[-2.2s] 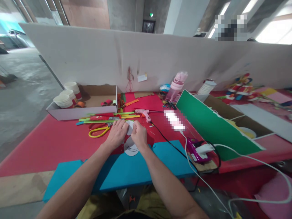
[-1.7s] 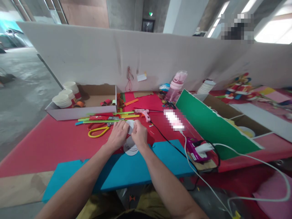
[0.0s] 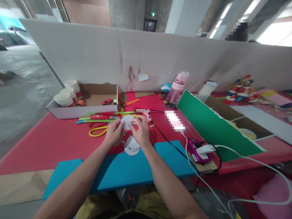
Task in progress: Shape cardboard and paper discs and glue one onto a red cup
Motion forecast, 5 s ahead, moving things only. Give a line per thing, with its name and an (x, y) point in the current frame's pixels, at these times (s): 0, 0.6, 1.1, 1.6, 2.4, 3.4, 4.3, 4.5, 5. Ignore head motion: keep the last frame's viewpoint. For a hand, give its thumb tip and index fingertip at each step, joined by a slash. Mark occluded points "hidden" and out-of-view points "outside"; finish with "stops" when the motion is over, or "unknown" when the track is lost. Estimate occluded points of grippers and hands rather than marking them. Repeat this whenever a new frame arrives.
white cardboard disc: (128, 123) (128, 124) (125, 121) (144, 116) (139, 118) (126, 129) hidden hidden hidden
small stack of white-faced cardboard discs: (132, 146) (132, 146) (132, 146) (133, 148) (130, 121) (126, 125) hidden hidden hidden
brown and white cardboard disc: (116, 148) (116, 148) (116, 148) (116, 148) (116, 148) (116, 148) (116, 148) (116, 148) (118, 132)
left hand: (124, 123)/(121, 128) (125, 124)/(121, 129) (121, 120)/(120, 127) (127, 153)/(138, 143) (124, 121)/(123, 120) (127, 125)/(127, 117) (104, 106)/(104, 108) (112, 137)/(116, 131) (118, 129)/(117, 128)
right hand: (131, 124)/(131, 123) (130, 125)/(129, 125) (139, 119)/(137, 124) (147, 116)/(145, 118) (144, 116)/(141, 120) (129, 123)/(130, 118) (129, 125)/(124, 123) (129, 124)/(125, 124) (129, 122)/(125, 124)

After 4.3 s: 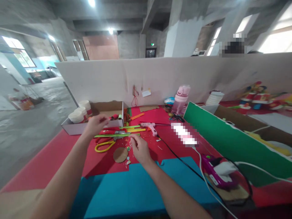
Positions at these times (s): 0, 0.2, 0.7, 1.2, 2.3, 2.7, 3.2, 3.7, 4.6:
brown and white cardboard disc: (120, 155) (120, 155) (120, 147) (122, 137) (123, 140) (120, 142) (115, 145) (118, 149) (122, 142)
left hand: (109, 121)/(109, 122) (117, 152)/(120, 145) (122, 143)/(121, 143) (127, 137)/(127, 134) (127, 138)/(128, 134) (125, 139)/(127, 133) (122, 142)/(125, 137) (125, 143)/(128, 138) (122, 135)/(123, 131)
right hand: (133, 139)/(128, 137) (133, 138)/(129, 138) (133, 136)/(130, 138) (131, 136)/(131, 142) (131, 137)/(132, 142) (129, 140)/(134, 148) (136, 136)/(134, 142) (128, 141)/(134, 149) (132, 138)/(132, 140)

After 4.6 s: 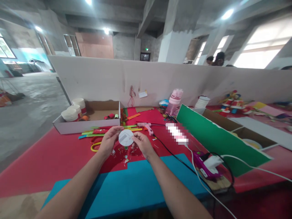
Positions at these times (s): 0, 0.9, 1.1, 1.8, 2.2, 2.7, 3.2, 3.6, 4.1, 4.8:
left hand: (122, 133)/(123, 129) (127, 137)/(128, 136) (127, 137)/(129, 137) (125, 133)/(126, 134) (127, 136)/(127, 134) (129, 141)/(130, 143) (128, 140)/(128, 143) (127, 140)/(128, 145) (128, 140)/(129, 142) (126, 138)/(128, 137)
right hand: (132, 136)/(131, 138) (128, 140)/(128, 140) (128, 140)/(128, 140) (127, 141)/(126, 142) (127, 142)/(126, 141) (131, 141)/(128, 145) (128, 145)/(127, 148) (129, 144)/(129, 148) (128, 143)/(126, 145) (129, 140)/(126, 142)

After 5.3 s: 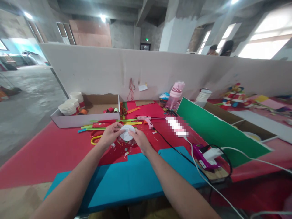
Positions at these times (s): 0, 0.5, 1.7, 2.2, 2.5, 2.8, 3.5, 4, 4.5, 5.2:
left hand: (126, 129)/(124, 128) (131, 136)/(131, 131) (129, 135)/(131, 131) (126, 138)/(129, 136) (125, 138)/(129, 126) (126, 140)/(129, 128) (125, 140)/(128, 132) (127, 140)/(129, 136) (126, 138)/(129, 135) (124, 137)/(129, 131)
right hand: (127, 132)/(126, 133) (132, 127)/(129, 127) (129, 132)/(128, 135) (126, 135)/(124, 140) (128, 141)/(126, 139) (127, 142)/(125, 139) (129, 141)/(126, 143) (130, 141)/(127, 143) (127, 140)/(126, 144) (126, 136)/(126, 140)

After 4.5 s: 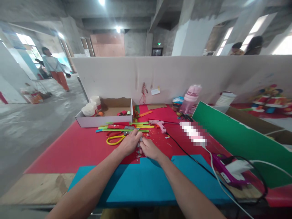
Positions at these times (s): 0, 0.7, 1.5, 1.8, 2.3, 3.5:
brown and white cardboard disc: (141, 139) (138, 140) (144, 138) (146, 138) stops
left hand: (138, 140)/(142, 138) (137, 140)/(142, 134) (143, 138)/(144, 140) (145, 137)/(140, 143) (145, 137)/(149, 136) (145, 134)/(148, 131)
right hand: (140, 142)/(139, 146) (139, 139)/(139, 142) (140, 139)/(139, 130) (141, 143)/(139, 131) (143, 143)/(141, 137) (147, 129)/(142, 132)

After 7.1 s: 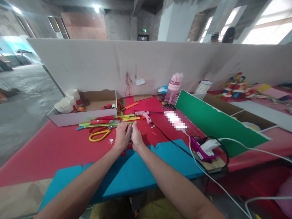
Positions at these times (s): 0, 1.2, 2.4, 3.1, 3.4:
brown and white cardboard disc: (131, 132) (131, 131) (127, 126) (121, 127) (124, 124)
left hand: (131, 125)/(131, 130) (129, 124)/(131, 128) (127, 126)/(128, 126) (117, 123)/(119, 120) (123, 127)/(125, 127)
right hand: (134, 121)/(125, 127) (137, 119)/(125, 126) (129, 123)/(123, 118) (124, 130)/(121, 133) (126, 128)/(125, 133)

